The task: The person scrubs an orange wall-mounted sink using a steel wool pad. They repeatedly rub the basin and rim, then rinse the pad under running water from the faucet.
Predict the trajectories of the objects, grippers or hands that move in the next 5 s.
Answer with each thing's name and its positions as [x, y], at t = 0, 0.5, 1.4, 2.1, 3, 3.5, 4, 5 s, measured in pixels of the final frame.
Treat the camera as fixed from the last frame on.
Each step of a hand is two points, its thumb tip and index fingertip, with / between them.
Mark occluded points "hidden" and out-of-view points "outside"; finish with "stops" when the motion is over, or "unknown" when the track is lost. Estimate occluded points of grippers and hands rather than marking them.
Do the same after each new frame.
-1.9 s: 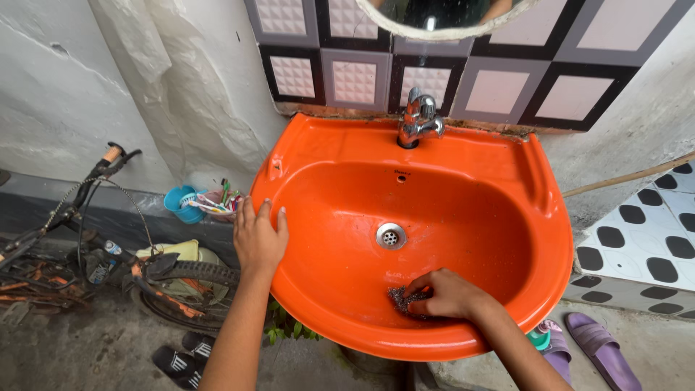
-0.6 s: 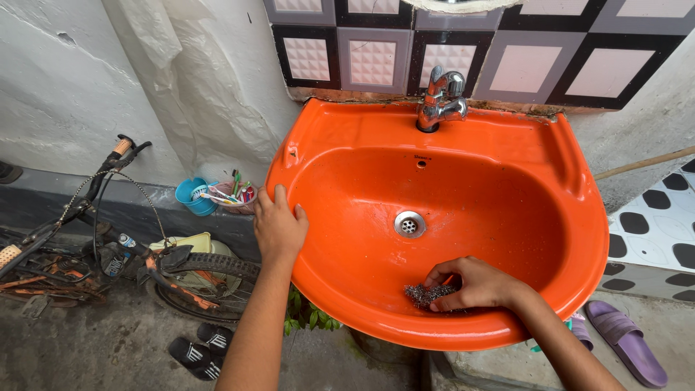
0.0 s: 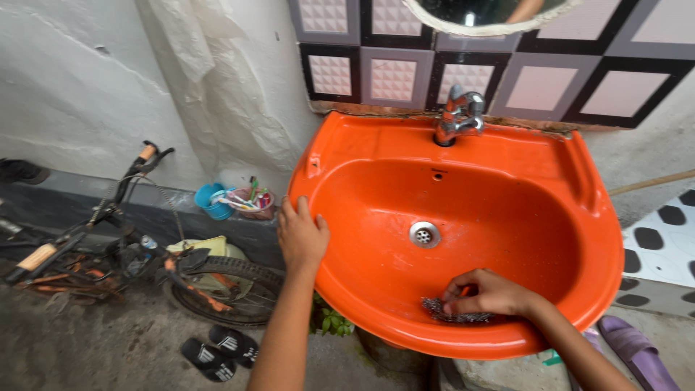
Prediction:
steel wool pad: [454, 312] [346, 285] [351, 272] [424, 248] [341, 282] [323, 243] [334, 265] [334, 211]
left hand: [319, 217]/[302, 200] [314, 221]/[296, 202] [314, 220]/[298, 203] [313, 222]/[298, 203] [301, 222]/[298, 198] [295, 226]/[297, 202] [296, 228]/[296, 203] [301, 226]/[298, 203]
right hand: [447, 311]/[445, 305] [353, 285]/[348, 279] [347, 279]/[356, 274] [451, 234]/[430, 220] [342, 282]/[333, 272] [317, 230]/[314, 219] [334, 269]/[325, 251] [329, 206]/[336, 192]

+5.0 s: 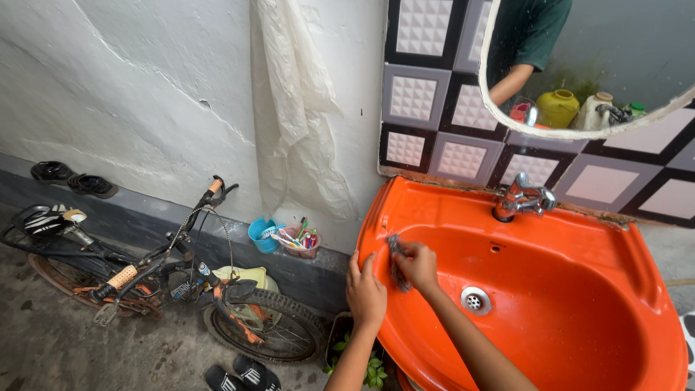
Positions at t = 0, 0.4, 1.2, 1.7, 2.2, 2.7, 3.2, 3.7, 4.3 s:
steel wool pad: [397, 264] [386, 288] [412, 318] [416, 340] [411, 340] [388, 286] [398, 307] [404, 315] [396, 314]
right hand: [394, 258]/[399, 246] [391, 294]/[392, 283] [398, 288]/[406, 293] [403, 311]/[410, 319] [402, 317]/[399, 323] [388, 295]/[390, 281] [393, 293]/[395, 282] [393, 294]/[398, 289] [389, 301]/[386, 293]

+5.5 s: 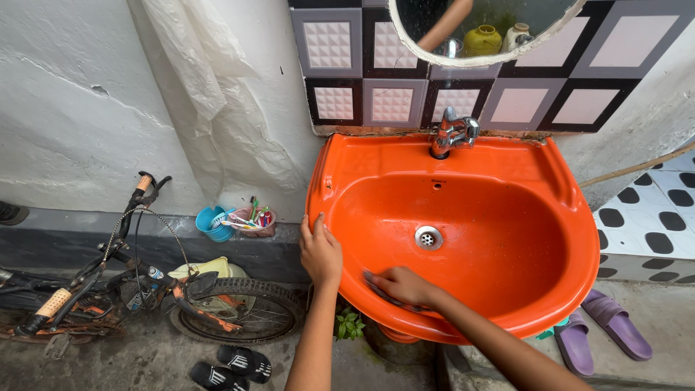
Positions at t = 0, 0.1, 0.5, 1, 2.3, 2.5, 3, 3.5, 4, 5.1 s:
steel wool pad: [388, 294] [368, 283] [402, 300] [370, 269] [394, 291] [377, 287] [414, 301] [453, 315] [448, 308] [448, 308]
right hand: [375, 279]/[380, 286] [358, 266]/[356, 269] [380, 280]/[391, 292] [362, 256]/[362, 247] [396, 289]/[400, 297] [383, 284]/[380, 290] [388, 289]/[384, 289] [433, 300]/[437, 308] [441, 300]/[431, 294] [432, 311]/[415, 307]

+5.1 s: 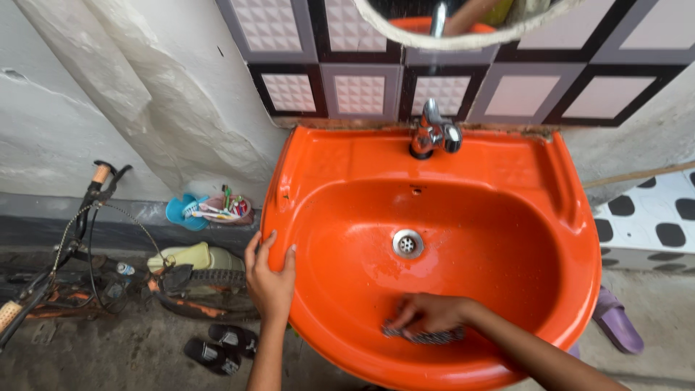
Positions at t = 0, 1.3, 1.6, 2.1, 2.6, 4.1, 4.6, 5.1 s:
steel wool pad: [424, 335] [398, 330] [377, 321] [366, 305] [382, 291] [313, 270] [318, 250] [304, 252]
left hand: [292, 248]/[274, 233] [287, 241]/[272, 225] [287, 239]/[273, 223] [288, 240]/[273, 221] [289, 240]/[275, 220] [283, 236]/[273, 220] stops
right hand: [405, 338]/[387, 330] [380, 338]/[356, 323] [360, 327]/[342, 306] [351, 291]/[334, 278] [360, 276]/[349, 266] [304, 266]/[306, 243] [306, 250]/[317, 227] [301, 251]/[308, 226]

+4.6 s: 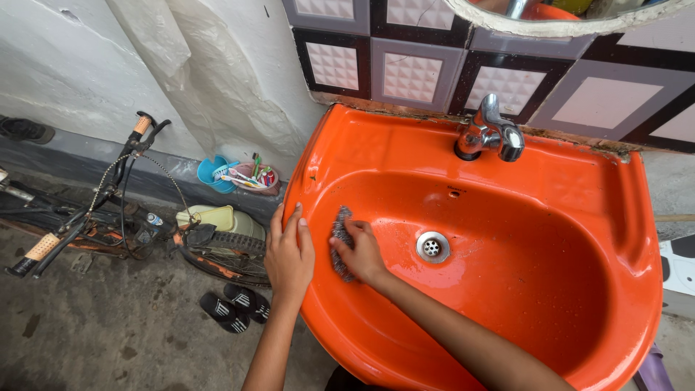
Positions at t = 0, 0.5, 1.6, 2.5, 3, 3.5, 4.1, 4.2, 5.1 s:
steel wool pad: [341, 243] [326, 243] [363, 305] [397, 337] [436, 344] [468, 338] [518, 362] [484, 365] [521, 362]
right hand: [328, 242]/[343, 219] [323, 242]/[334, 216] [344, 302]/[344, 274] [395, 347]/[378, 318] [420, 351]/[411, 326] [470, 353]/[457, 335] [495, 372]/[477, 355] [475, 377]/[457, 361] [499, 373]/[481, 356]

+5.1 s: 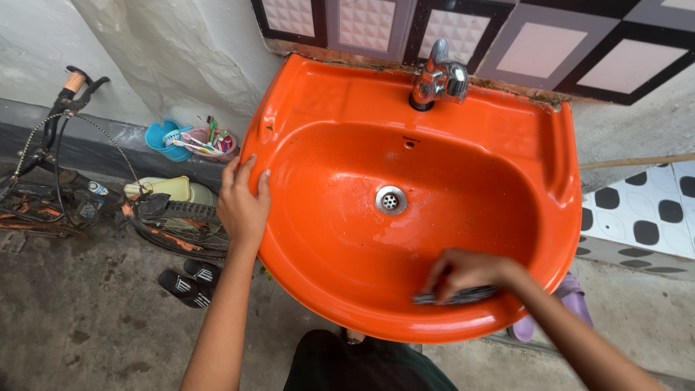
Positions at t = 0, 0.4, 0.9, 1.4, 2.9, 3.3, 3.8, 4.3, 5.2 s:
steel wool pad: [458, 294] [472, 281] [490, 262] [479, 258] [478, 254] [475, 263] [507, 233] [524, 226] [516, 206]
right hand: [439, 305]/[426, 294] [428, 278]/[429, 271] [449, 270]/[446, 254] [443, 269]/[438, 258] [447, 267]/[438, 259] [451, 273]/[447, 264] [480, 235]/[480, 232] [495, 224]/[491, 222] [483, 223]/[477, 216]

